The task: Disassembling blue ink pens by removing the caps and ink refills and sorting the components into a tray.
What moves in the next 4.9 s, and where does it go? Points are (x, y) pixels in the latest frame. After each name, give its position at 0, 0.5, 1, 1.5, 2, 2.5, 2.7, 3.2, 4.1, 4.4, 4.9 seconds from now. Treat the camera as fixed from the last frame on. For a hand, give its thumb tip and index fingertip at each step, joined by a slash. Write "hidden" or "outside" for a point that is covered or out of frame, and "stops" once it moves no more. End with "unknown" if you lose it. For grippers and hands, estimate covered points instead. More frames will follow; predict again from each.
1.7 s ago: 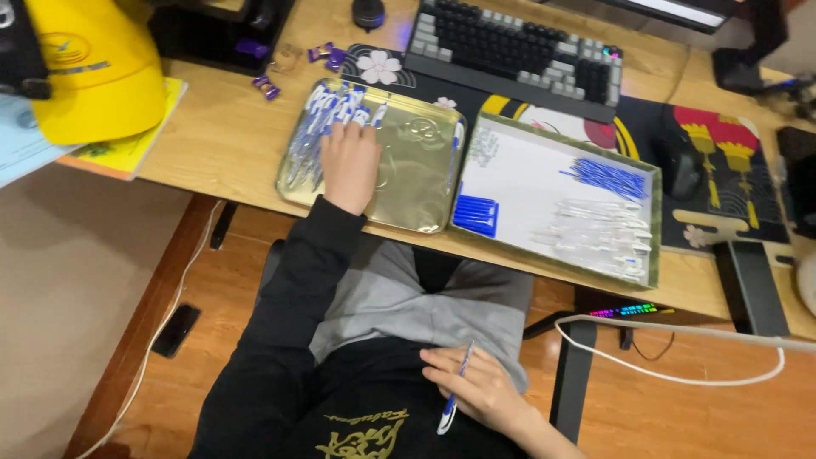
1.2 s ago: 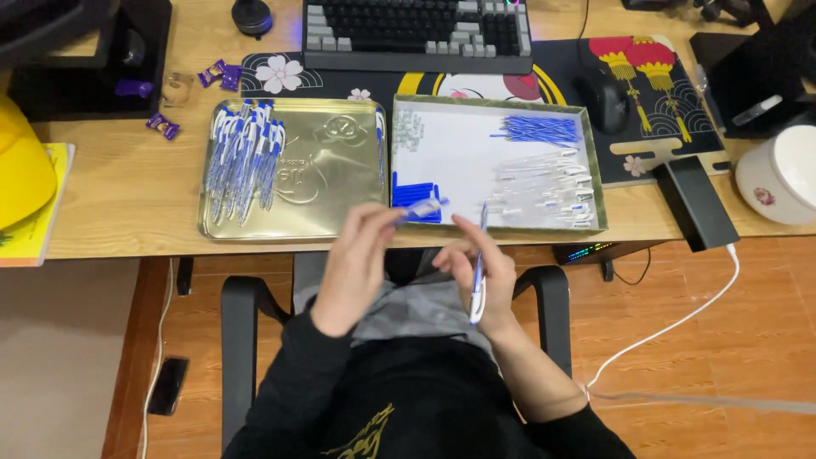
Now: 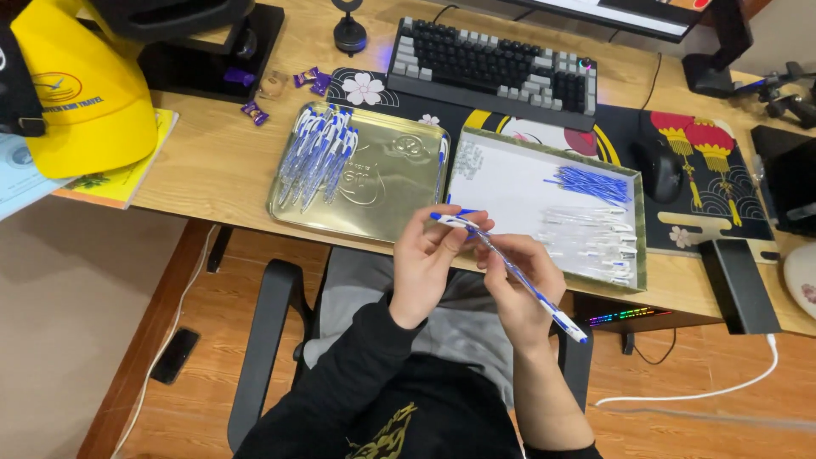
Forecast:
blue and white pen: (533, 288) (530, 291) (513, 301) (585, 280) (480, 243) (502, 276) (525, 268) (643, 192) (508, 167) (552, 213) (622, 227)
blue and white pen with clear barrel: (467, 226) (467, 232) (477, 259) (460, 266) (417, 246) (495, 255) (516, 208) (646, 135) hidden hidden hidden
blue pen cap: (436, 217) (437, 226) (484, 262) (550, 234) (446, 222) hidden hidden hidden hidden hidden hidden
blue ink refill: hidden hidden hidden hidden hidden hidden (492, 252) (501, 238) (435, 189) (502, 173) (598, 195)
left hand: (461, 227)/(459, 206) (468, 233)/(465, 216) (481, 271)/(480, 253) (460, 272)/(468, 259) (420, 252)/(427, 230) (448, 234)/(457, 224) (483, 258)/(488, 249) (488, 264)/(494, 256) (437, 220)/(443, 215) (469, 218)/(472, 194) (409, 207)/(421, 199)
right hand: (490, 250)/(494, 238) (484, 243)/(483, 239) (481, 263)/(474, 250) (537, 236)/(536, 226) (442, 225)/(443, 222) (458, 253)/(464, 229) (486, 233)/(484, 225) (598, 159)/(592, 151) (470, 164)/(464, 164) (516, 188)/(502, 176) (599, 218)/(599, 211)

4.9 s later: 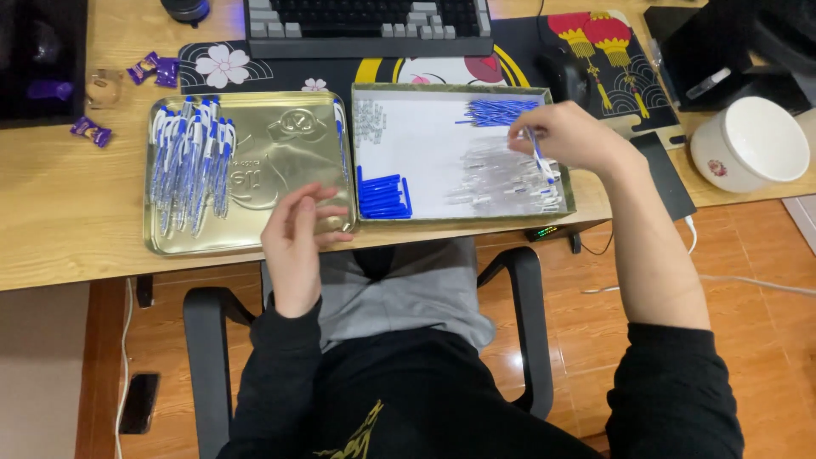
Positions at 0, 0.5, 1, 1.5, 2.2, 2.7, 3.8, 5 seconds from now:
blue and white pen: (538, 153) (571, 216) (535, 225) (460, 252) (473, 262) (463, 255) (511, 243) (454, 239)
blue and white pen with clear barrel: hidden hidden (214, 152) (386, 239) (387, 215) (384, 214) (392, 238) (437, 186)
blue pen cap: hidden hidden hidden (399, 237) (351, 212) (350, 217) (450, 205) hidden
left hand: (307, 199)/(319, 184) (217, 168)/(232, 158) (216, 170)/(212, 163) (379, 257)/(387, 233) (374, 221)/(368, 198) (373, 219)/(365, 204) (398, 248)/(394, 228) (390, 207)/(400, 200)
right hand: (514, 150)/(513, 141) (535, 196)/(533, 183) (487, 207)/(472, 215) (413, 234)/(405, 219) (411, 228)/(414, 226) (408, 218)/(408, 213) (462, 188)/(452, 185) (415, 199)/(409, 180)

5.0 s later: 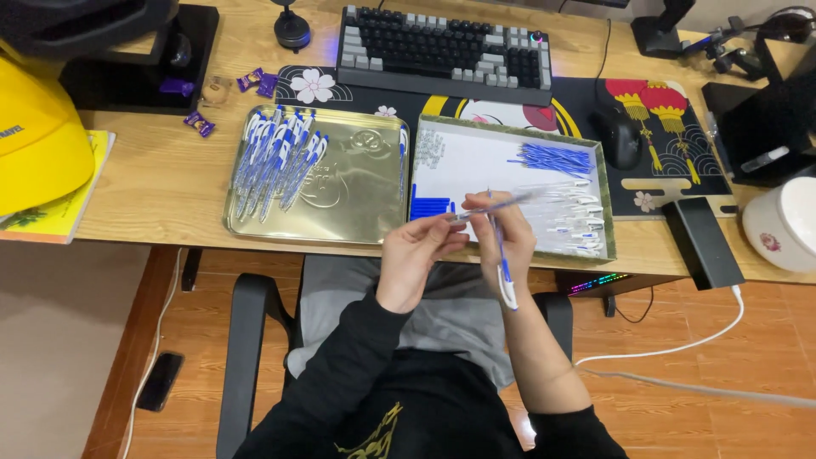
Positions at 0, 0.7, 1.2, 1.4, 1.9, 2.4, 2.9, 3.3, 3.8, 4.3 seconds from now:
blue and white pen: (502, 255) (551, 198) (467, 140) (481, 133) (524, 180) (601, 203) (598, 254) (591, 245) (551, 245) (533, 253)
blue and white pen with clear barrel: (492, 207) (525, 131) (441, 130) (457, 107) (493, 146) (530, 188) (569, 230) hidden hidden hidden
blue ink refill: hidden (469, 189) (450, 201) (426, 196) (491, 145) (550, 175) stops
blue and white pen with clear barrel: hidden hidden hidden hidden hidden hidden hidden hidden (300, 149) (409, 179)
left hand: (445, 220)/(453, 217) (445, 229)/(452, 225) (431, 243)/(436, 239) (414, 238)/(423, 235) (415, 240)/(435, 234) (384, 235)/(402, 240) (331, 210)/(348, 215) (315, 176)/(307, 163) (298, 169)/(308, 174) (401, 197)/(401, 185)
right hand: (472, 213)/(468, 197) (502, 154)/(489, 152) (441, 141)/(442, 145) (455, 119)/(454, 121) (499, 151)/(500, 148) (570, 195)/(567, 189) (577, 236)/(578, 228) (552, 226)/(549, 220) (510, 226)/(506, 219) (490, 227)/(478, 212)

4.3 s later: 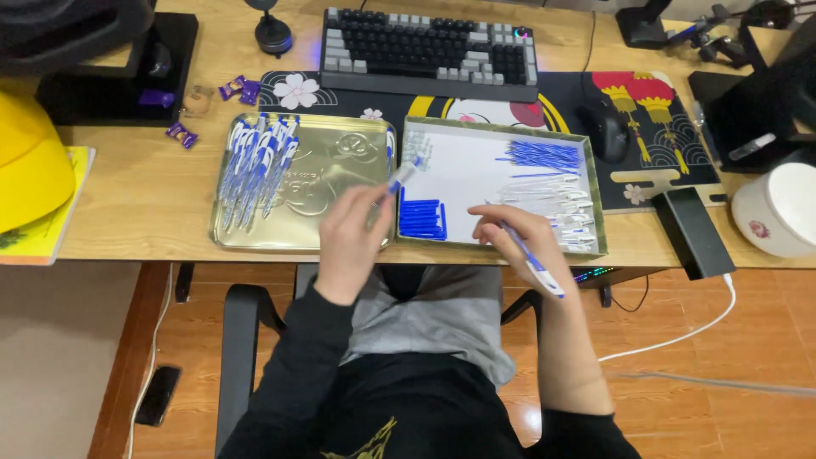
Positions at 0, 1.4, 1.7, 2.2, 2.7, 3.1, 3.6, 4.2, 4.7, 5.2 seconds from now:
blue and white pen: (525, 252) (500, 277) (504, 271) (509, 262) (472, 221) (473, 220) (482, 244) (601, 162) (604, 241) (527, 193)
blue and white pen with clear barrel: (398, 182) (444, 228) (440, 231) (438, 256) (396, 257) (404, 253) (459, 207) (552, 114) (560, 224) hidden
blue pen cap: (418, 162) (418, 227) (439, 224) (461, 233) (456, 207) (444, 212) hidden hidden hidden hidden
blue ink refill: hidden hidden hidden hidden hidden hidden hidden (456, 196) (433, 185) (447, 205)
left hand: (391, 201)/(390, 189) (441, 233)/(439, 218) (444, 241)/(436, 221) (446, 255)/(446, 240) (395, 247)/(388, 231) (381, 237)/(373, 212) (407, 212)/(413, 205) (427, 239)/(436, 233) (411, 230)/(420, 224) (421, 243)/(427, 238)
right hand: (482, 228)/(469, 214) (461, 240)/(458, 234) (472, 231)/(458, 220) (466, 225)/(458, 226) (454, 203)/(459, 192) (444, 199)/(440, 202) (441, 211)/(435, 196) (550, 142)/(555, 137) (570, 233)/(570, 218) (466, 168)/(463, 178)

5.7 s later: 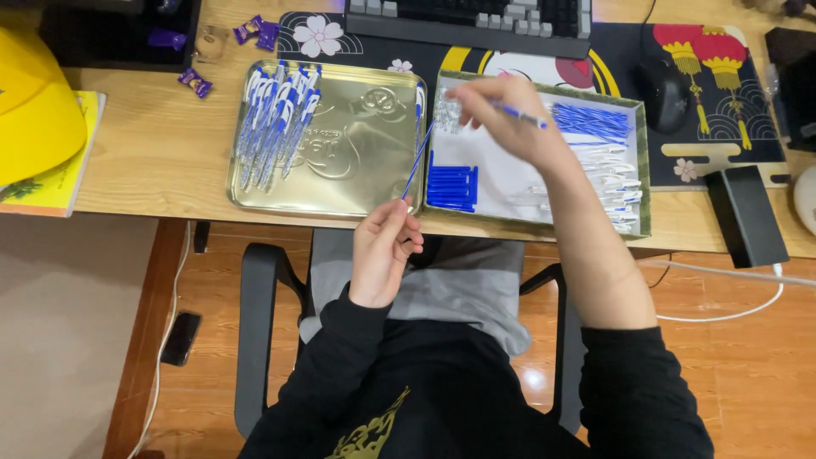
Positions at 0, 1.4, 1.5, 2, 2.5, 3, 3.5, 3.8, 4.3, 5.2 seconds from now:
blue and white pen: (513, 112) (616, 151) (615, 151) (617, 153) (553, 225) (559, 294) (545, 271) (539, 272) (544, 290) (460, 230)
blue ink refill: (418, 161) (568, 128) (569, 126) hidden hidden hidden hidden hidden hidden hidden
blue and white pen with clear barrel: hidden hidden hidden (284, 116) (443, 202) (469, 241) (468, 210) (468, 214) (467, 227) (420, 238)
blue pen cap: hidden hidden hidden hidden hidden (479, 228) (435, 208) (440, 215) (466, 218) (434, 198)
left hand: (401, 206)/(411, 201) (301, 137)/(290, 124) (302, 138)/(289, 125) (297, 136)/(297, 139) (432, 215)/(440, 198) (459, 242)/(476, 231) (459, 216)/(459, 198) (463, 219)/(465, 205) (475, 232)/(469, 212) (412, 221)/(416, 203)
right hand: (454, 90)/(446, 105) (589, 132)/(582, 131) (591, 136)/(588, 135) (595, 132)/(594, 128) (495, 183)/(482, 169) (534, 229)/(504, 210) (495, 226)/(496, 219) (489, 223)/(489, 217) (529, 223)/(511, 202) (432, 206)/(433, 196)

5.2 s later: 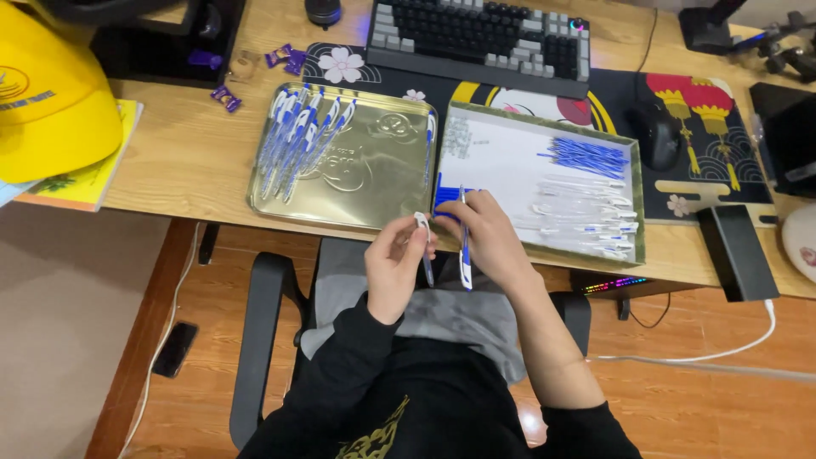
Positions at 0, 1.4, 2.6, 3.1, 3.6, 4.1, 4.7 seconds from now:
blue and white pen: (464, 242) (681, 194) (545, 221) (521, 118) (546, 188) (591, 185) (586, 192)
blue and white pen with clear barrel: (426, 247) (702, 120) hidden hidden hidden hidden hidden
blue ink refill: hidden (496, 219) (479, 218) (422, 196) (523, 136) (565, 156) hidden
left hand: (419, 231)/(424, 215) (475, 243)/(482, 236) (463, 241)/(469, 234) (427, 222)/(436, 219) (402, 209)/(404, 192) (321, 156)/(325, 152) (323, 166)/(319, 167)
right hand: (439, 218)/(440, 210) (647, 147)/(633, 139) (492, 188)/(483, 189) (483, 97)/(488, 118) (529, 144)/(530, 142) (582, 156)/(583, 156) (566, 156)/(564, 157)

